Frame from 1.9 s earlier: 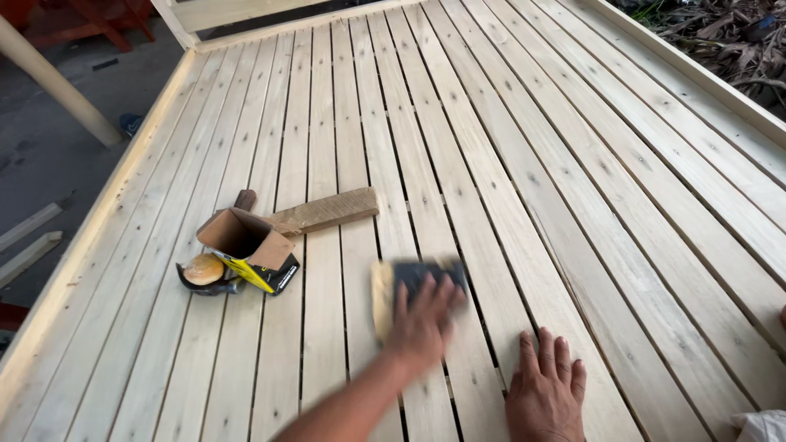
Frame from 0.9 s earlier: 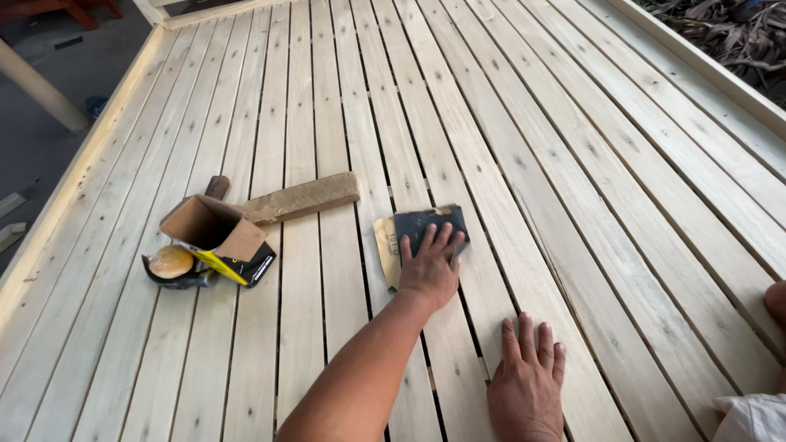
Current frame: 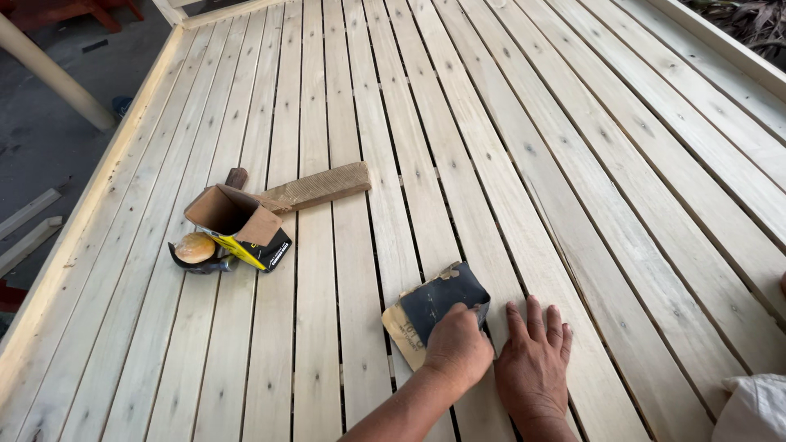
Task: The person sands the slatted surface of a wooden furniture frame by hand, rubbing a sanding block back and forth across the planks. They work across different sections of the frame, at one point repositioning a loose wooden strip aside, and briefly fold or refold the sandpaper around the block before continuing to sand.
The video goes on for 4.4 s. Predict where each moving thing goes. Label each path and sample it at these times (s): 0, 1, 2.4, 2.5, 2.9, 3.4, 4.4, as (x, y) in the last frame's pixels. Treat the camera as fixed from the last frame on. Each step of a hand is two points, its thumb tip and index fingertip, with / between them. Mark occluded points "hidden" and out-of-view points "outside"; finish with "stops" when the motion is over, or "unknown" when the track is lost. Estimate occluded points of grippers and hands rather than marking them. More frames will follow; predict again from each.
folded black and tan sandpaper: (435, 312) (428, 298) (430, 299) (422, 270) (432, 309) (434, 320) (429, 297)
left hand: (474, 329)/(469, 317) (464, 283)/(464, 281) (469, 291)/(470, 284) (462, 261)/(461, 255) (471, 303)/(473, 289) (470, 318)/(477, 304) (469, 301)/(472, 286)
right hand: (512, 339)/(512, 300) (508, 332)/(505, 302) (517, 307)/(515, 283) stops

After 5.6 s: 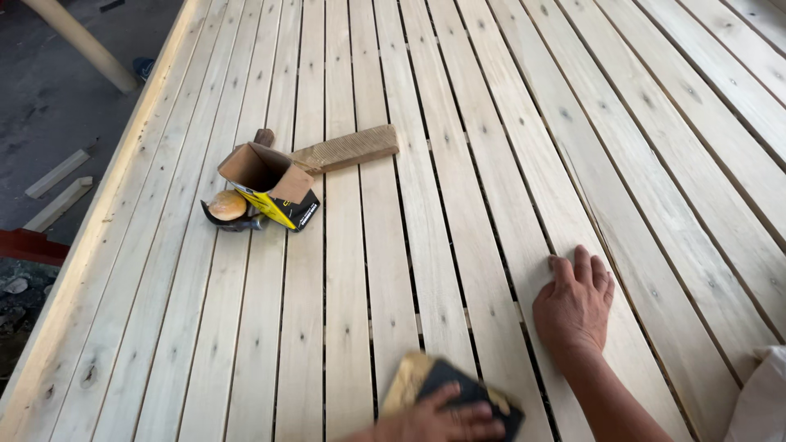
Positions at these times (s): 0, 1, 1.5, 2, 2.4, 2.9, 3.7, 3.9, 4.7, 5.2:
folded black and tan sandpaper: (450, 403) (359, 322) (345, 270) (328, 257) (350, 296) (351, 337) (342, 241) (388, 329) (306, 310) (301, 356)
left hand: outside/(498, 440) (392, 360)/(408, 326) (392, 291)/(388, 251) (374, 274)/(370, 239) (382, 333)/(393, 296) (381, 384)/(395, 342) (384, 260)/(383, 227) (421, 361)/(432, 318) (342, 345)/(350, 303) (340, 404)/(349, 363)
right hand: (554, 282)/(553, 259) (454, 299)/(477, 265) (457, 296)/(480, 263) (456, 293)/(479, 263) (459, 295)/(476, 264) (460, 293)/(477, 263) (459, 293)/(474, 264) (461, 294)/(474, 265) (463, 297)/(477, 268) (472, 295)/(485, 267)

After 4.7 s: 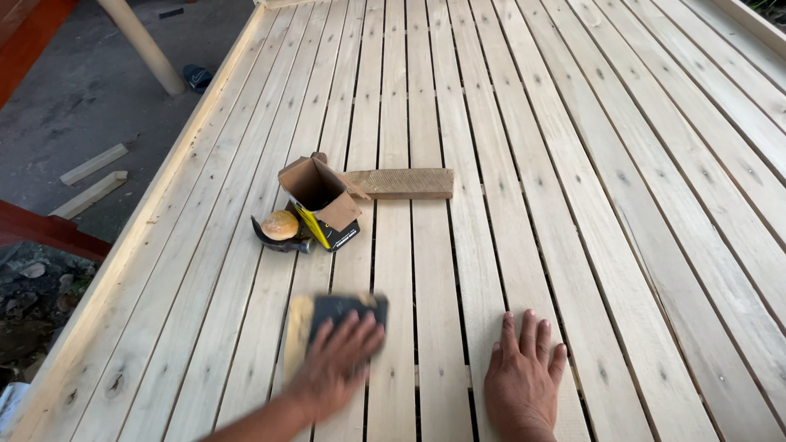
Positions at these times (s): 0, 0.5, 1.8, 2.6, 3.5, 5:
folded black and tan sandpaper: (334, 334) (326, 383) (224, 360) (218, 282) (204, 372) (125, 421)
left hand: (366, 376)/(380, 333) (359, 440)/(376, 397) (276, 375)/(268, 334) (267, 281)/(254, 256) (259, 377)/(244, 338) (191, 411)/(168, 379)
right hand: (499, 343)/(514, 314) (507, 341)/(521, 314) (511, 333)/(534, 307) (321, 341)/(334, 294) (326, 331)/(335, 288) (322, 330)/(337, 287)

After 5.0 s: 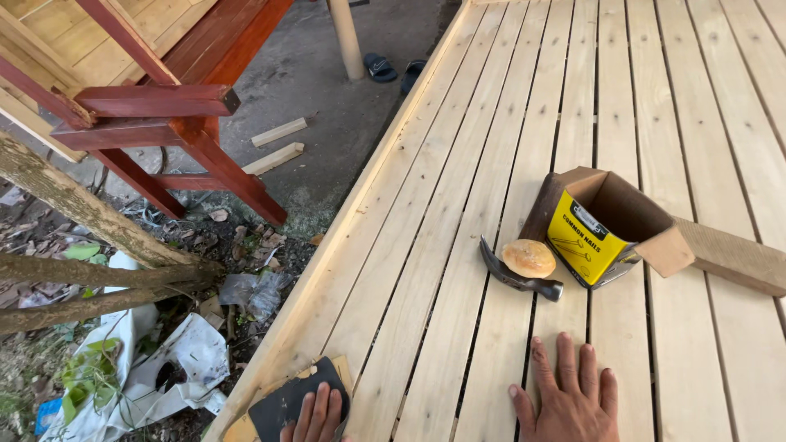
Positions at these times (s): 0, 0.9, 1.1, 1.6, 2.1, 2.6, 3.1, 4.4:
folded black and tan sandpaper: (295, 403) (326, 261) (356, 209) (347, 221) (341, 237) (352, 221) (345, 232) outside
left hand: (348, 413)/(336, 373) (359, 269)/(355, 252) (388, 205)/(392, 195) (383, 220)/(385, 219) (372, 233)/(380, 229) (385, 211)/(389, 206) (377, 224)/(380, 221) outside
right hand: (516, 385)/(539, 338) (524, 396)/(548, 354) (521, 403)/(546, 357) (509, 399)/(545, 353) (498, 375)/(530, 325) (510, 395)/(547, 354) (509, 396)/(545, 350) (558, 426)/(562, 367)

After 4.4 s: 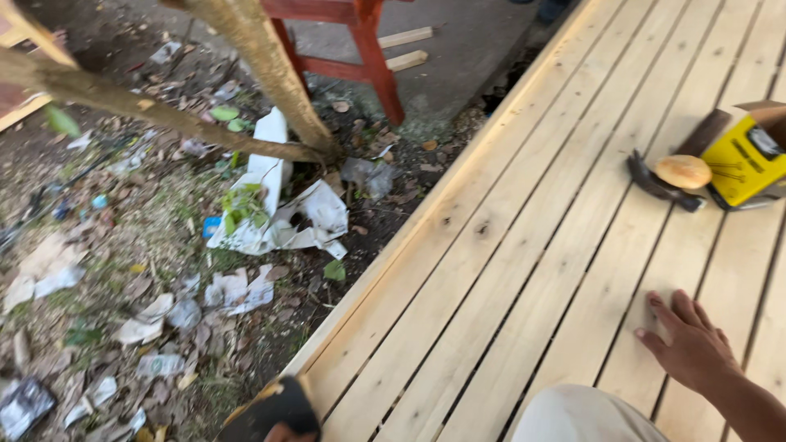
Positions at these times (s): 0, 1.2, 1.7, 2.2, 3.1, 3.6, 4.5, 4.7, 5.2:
folded black and tan sandpaper: (270, 414) (280, 414) (323, 414) (321, 415) (442, 351) (409, 404) (449, 349) (406, 408) (413, 399)
left hand: (326, 416)/(337, 402) (327, 437)/(318, 394) (369, 432)/(370, 387) (367, 432)/(366, 387) (483, 365)/(480, 354) (450, 429)/(459, 420) (487, 371)/(499, 358) (445, 421)/(455, 410) (449, 415)/(464, 403)
right hand: (636, 330)/(653, 290) (615, 223)/(602, 221) outside/(758, 225) (753, 255)/(664, 261) (643, 380)/(604, 382) (589, 394)/(561, 396) (605, 394)/(588, 392) (598, 393)/(578, 392) (594, 396)/(582, 401)

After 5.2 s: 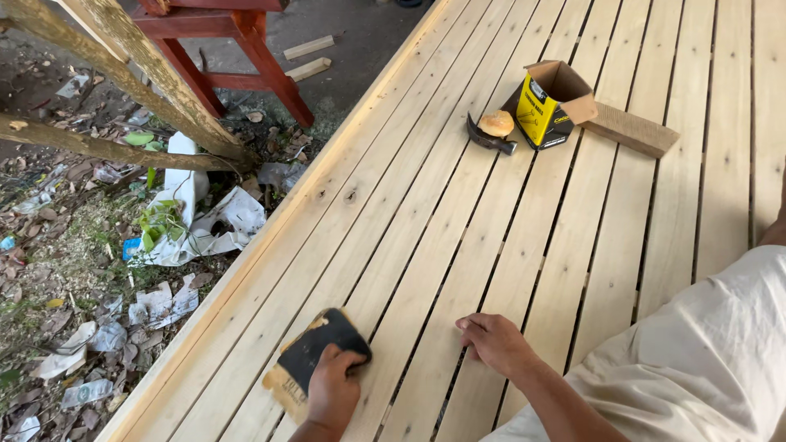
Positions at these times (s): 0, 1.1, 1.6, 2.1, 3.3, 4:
folded black and tan sandpaper: (317, 360) (348, 298) (402, 269) (456, 269) (390, 277) (393, 347)
left hand: (352, 368)/(364, 355) (394, 303)/(381, 277) (438, 293)/(443, 265) (484, 297)/(496, 274) (422, 293)/(427, 269) (401, 384)/(411, 343)
right hand: (464, 324)/(460, 332) (461, 329)/(457, 333) (530, 282)/(514, 278) (542, 281)/(525, 281) (524, 290)/(508, 296) (515, 290)/(497, 298)

